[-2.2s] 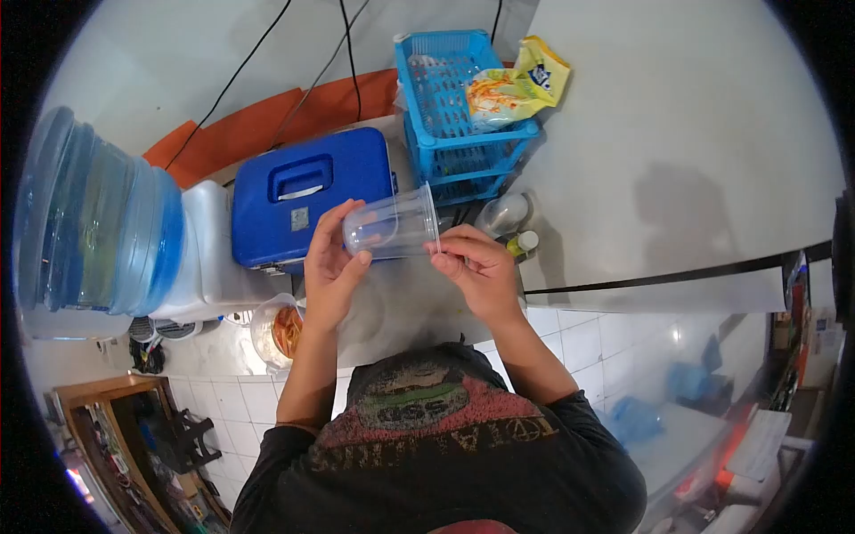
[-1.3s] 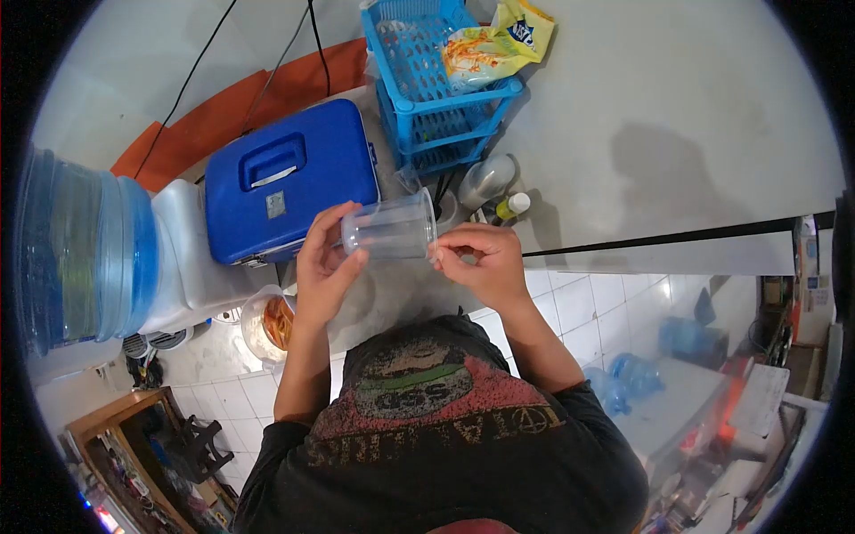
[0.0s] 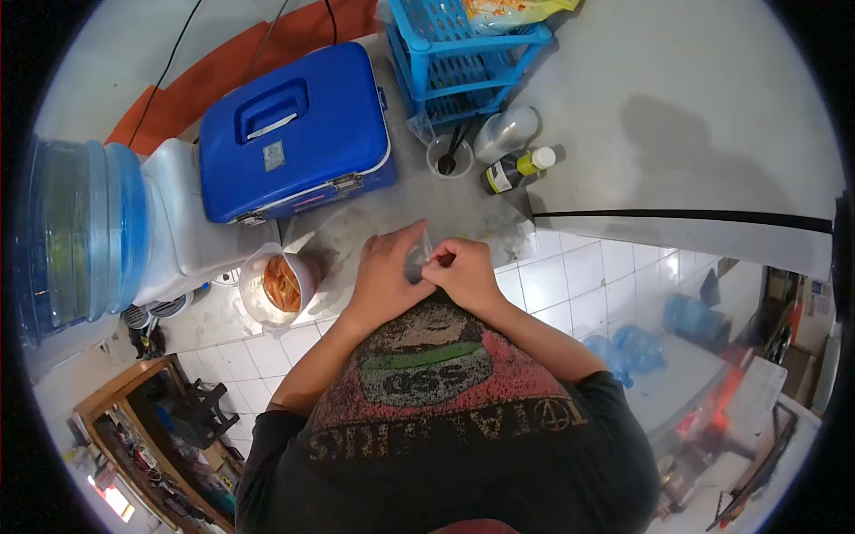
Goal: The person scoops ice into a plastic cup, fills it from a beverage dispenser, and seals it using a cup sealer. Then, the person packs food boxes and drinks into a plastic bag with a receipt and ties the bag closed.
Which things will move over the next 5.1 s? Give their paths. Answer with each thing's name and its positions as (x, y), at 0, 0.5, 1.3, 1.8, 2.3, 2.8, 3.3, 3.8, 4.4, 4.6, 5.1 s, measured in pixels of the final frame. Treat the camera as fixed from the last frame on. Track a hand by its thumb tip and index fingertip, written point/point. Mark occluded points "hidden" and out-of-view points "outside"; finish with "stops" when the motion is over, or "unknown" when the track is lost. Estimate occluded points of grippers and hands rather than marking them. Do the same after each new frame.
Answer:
clear plastic cup: (405, 259) hidden hidden hidden (413, 273) (412, 269) (397, 287) (401, 277) (401, 276) (396, 276) (412, 259)
clear plastic cup: (419, 255) hidden hidden hidden (420, 269) (419, 267) (410, 274) (407, 273) (408, 272) (441, 236) (510, 120)
left hand: (429, 275)/(420, 228) (426, 262)/(423, 241) (433, 273)/(423, 247) (433, 265)/(422, 248) (417, 290)/(421, 252) (418, 288)/(415, 254) (416, 287)/(417, 282) (417, 292)/(410, 260) (416, 295)/(406, 265) (410, 291)/(400, 254) (429, 266)/(425, 217)
right hand: (428, 265)/(436, 262) (422, 255)/(427, 256) (416, 259)/(420, 259) (421, 257)/(429, 260) (419, 287)/(426, 280) (425, 281)/(426, 269) (421, 290)/(421, 271) (416, 282)/(418, 273) (424, 288)/(421, 273) (469, 225)/(467, 217) (529, 86)/(532, 78)

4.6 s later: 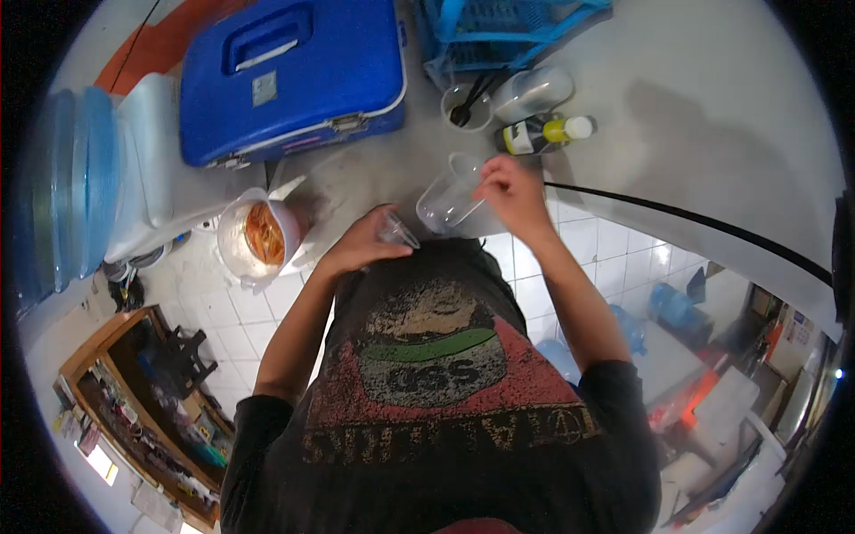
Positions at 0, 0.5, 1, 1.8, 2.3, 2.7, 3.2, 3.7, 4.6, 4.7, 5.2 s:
clear plastic cup: (393, 234) (417, 219) (427, 161) (247, 240) (228, 242) (220, 236) (217, 231) (217, 228) (206, 234) (206, 232) (189, 226)
clear plastic cup: (450, 195) (543, 79) hidden hidden hidden hidden hidden hidden hidden hidden hidden
blue cooler lid with white underside: (291, 73) (291, 73) (291, 73) outside outside stops
metal ice scoop: hidden hidden hidden (243, 113) (291, 105) (279, 95) (305, 59) (298, 54) (243, 120) (226, 118) (229, 117)
left hand: (408, 252)/(398, 209) (437, 230)/(436, 172) (448, 179)/(437, 125) (263, 276)/(236, 199) (247, 291)/(220, 199) (237, 283)/(212, 197) (235, 279)/(209, 189) (233, 277)/(211, 185) (222, 283)/(201, 190) (222, 283)/(200, 189) (209, 270)/(175, 191)
right hand: (484, 187)/(483, 178) (571, 49)/(574, 41) (498, 109)/(500, 102) outside (346, 95)/(347, 91) (328, 85)/(330, 79) (341, 62)/(352, 61) (344, 53)/(345, 52) (280, 111)/(294, 118) (261, 109)/(275, 114) (277, 105)/(282, 116)

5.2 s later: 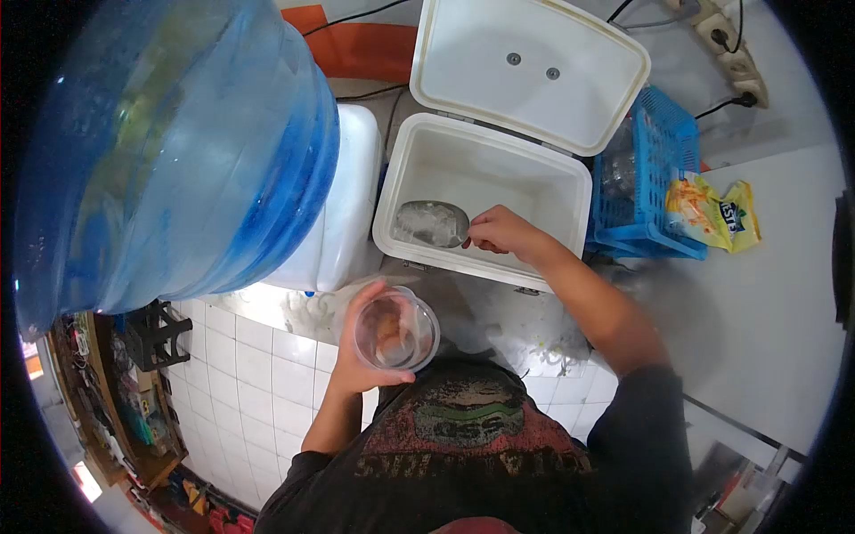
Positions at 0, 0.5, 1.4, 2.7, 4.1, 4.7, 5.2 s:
clear plastic cup: (397, 331) (446, 290) (391, 321) (411, 321) (435, 297) (420, 315) (395, 313)
metal ice scoop: (434, 224) (520, 243) (502, 228) (424, 218) (498, 283) (521, 190) (500, 238)
left hand: (417, 384)/(378, 279) (465, 308)/(410, 235) (422, 340)/(350, 285) (438, 346)/(378, 280) (460, 315)/(391, 246) (448, 336)/(377, 273) (424, 335)/(358, 277)
right hand: (473, 236)/(469, 245) (582, 240)/(571, 253) (517, 246)/(524, 250) (448, 232)/(457, 238) (562, 276)/(553, 266) (541, 200)/(542, 199) (528, 234)/(533, 231)

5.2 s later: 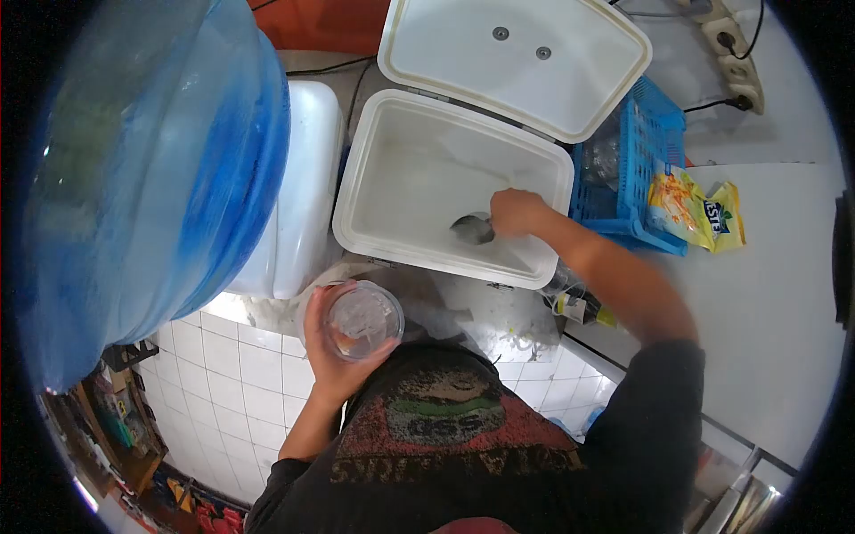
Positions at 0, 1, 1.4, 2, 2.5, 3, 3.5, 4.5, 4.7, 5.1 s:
clear plastic cup: (362, 320) (359, 329) (375, 338) (386, 383) (361, 370) (427, 331) (399, 360) (304, 472) (229, 436) (99, 307)
blue cooler lid with white underside: (514, 55) (514, 55) (514, 55) (514, 55) (514, 55) (514, 55) (514, 55) (526, 95) (489, 199) (393, 270)
metal ice scoop: (473, 228) (395, 218) (395, 212) (391, 225) (407, 224) (486, 313) (495, 216) hidden hidden hidden
left hand: (394, 341)/(319, 284) (393, 353)/(312, 295) (405, 359)/(332, 301) (417, 395)/(343, 352) (399, 383)/(308, 339) (456, 346)/(385, 283) (433, 370)/(368, 317) (339, 467)/(265, 467) (255, 432)/(193, 431) (114, 307)/(86, 308)
right hand: (503, 223)/(507, 218) (425, 227)/(427, 227) (421, 225)/(436, 228) (429, 232)/(438, 246) (452, 227)/(450, 248) (552, 314)/(560, 297) (510, 214)/(537, 219) (641, 75)/(641, 36) (599, 212)/(609, 168) (483, 303)/(498, 263)

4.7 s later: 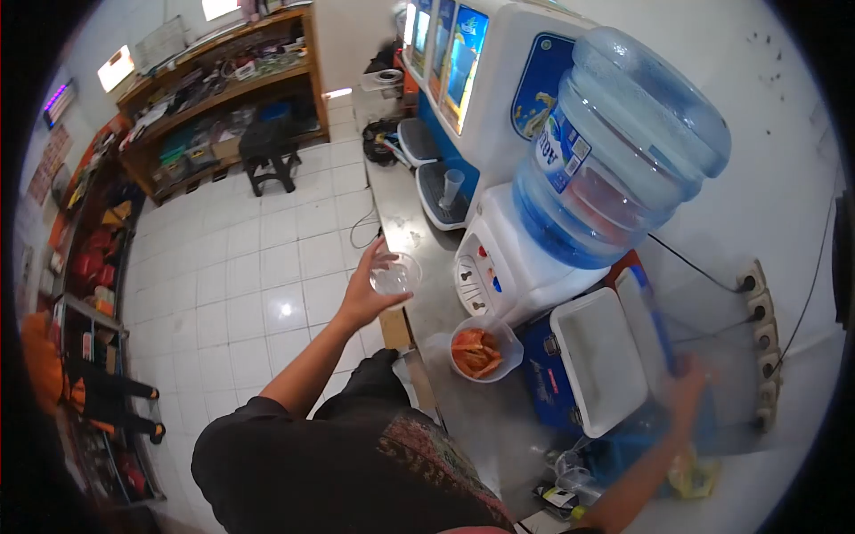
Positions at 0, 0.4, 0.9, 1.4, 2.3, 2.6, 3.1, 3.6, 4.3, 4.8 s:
clear plastic cup: (394, 275) (406, 150) (430, 107) (433, 106) (435, 110) (435, 108) (440, 113) (434, 109) (369, 70) (387, 73)
blue cooler lid with white underside: (651, 327) (588, 333) (573, 340) (573, 340) (573, 340) (573, 340) (573, 340) (573, 340) hidden hidden
left hand: (410, 299)/(385, 239) (407, 158)/(393, 126) (432, 106)/(422, 85) (426, 104)/(425, 87) (424, 104)/(428, 88) (421, 101)/(425, 82) (424, 107)/(429, 83) (415, 100)/(426, 83) (352, 56)/(372, 48) (373, 62)/(389, 51)
right hand: (667, 378)/(681, 359) (579, 399)/(606, 382) (490, 443)/(512, 448) (264, 411)/(267, 412) (227, 239)/(230, 246) (217, 224)/(220, 227) (214, 198)/(217, 200) (221, 187)/(223, 189) (323, 120)/(328, 126) (357, 84)/(359, 87)

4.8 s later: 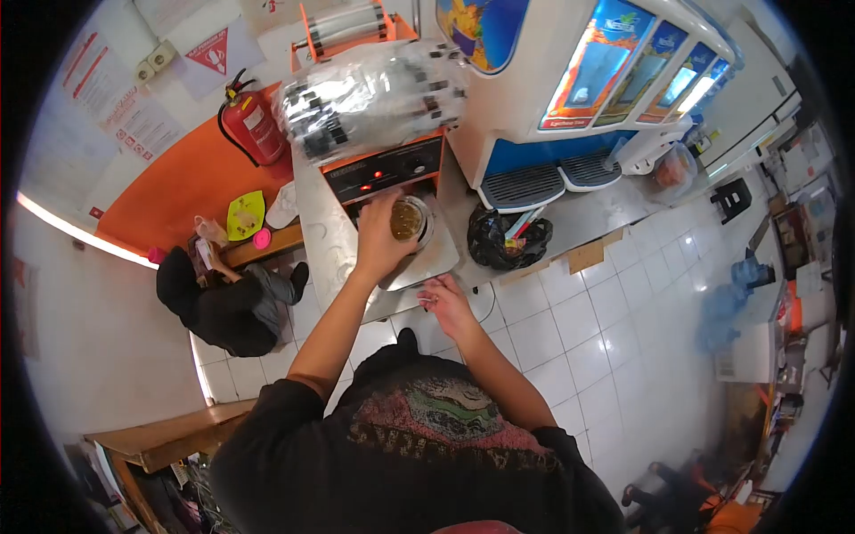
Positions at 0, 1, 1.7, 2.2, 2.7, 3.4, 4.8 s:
cup sealer's metal sliding tray: (422, 246) (422, 246) (414, 244) (415, 245) (407, 239) (394, 210) (371, 205)
cup sealer's lever handle: (415, 13) (415, 13) (415, 13) (415, 13) hidden hidden outside
roll of sealing film: (374, 97) (374, 97) (374, 100) (319, 54) (319, 62) (355, 101) (355, 101)
left hand: (412, 237)/(399, 192) (372, 174)/(352, 112) (346, 135)/(336, 74) (281, 53)/(281, 34) (263, 33)/(269, 39) (396, 225)/(400, 221) (381, 195)/(392, 206)
right hand: (430, 286)/(432, 281) (434, 279)/(432, 276) (429, 276)/(427, 280) (430, 278)/(427, 281) (423, 273)/(423, 274) (465, 199)/(463, 201) outside

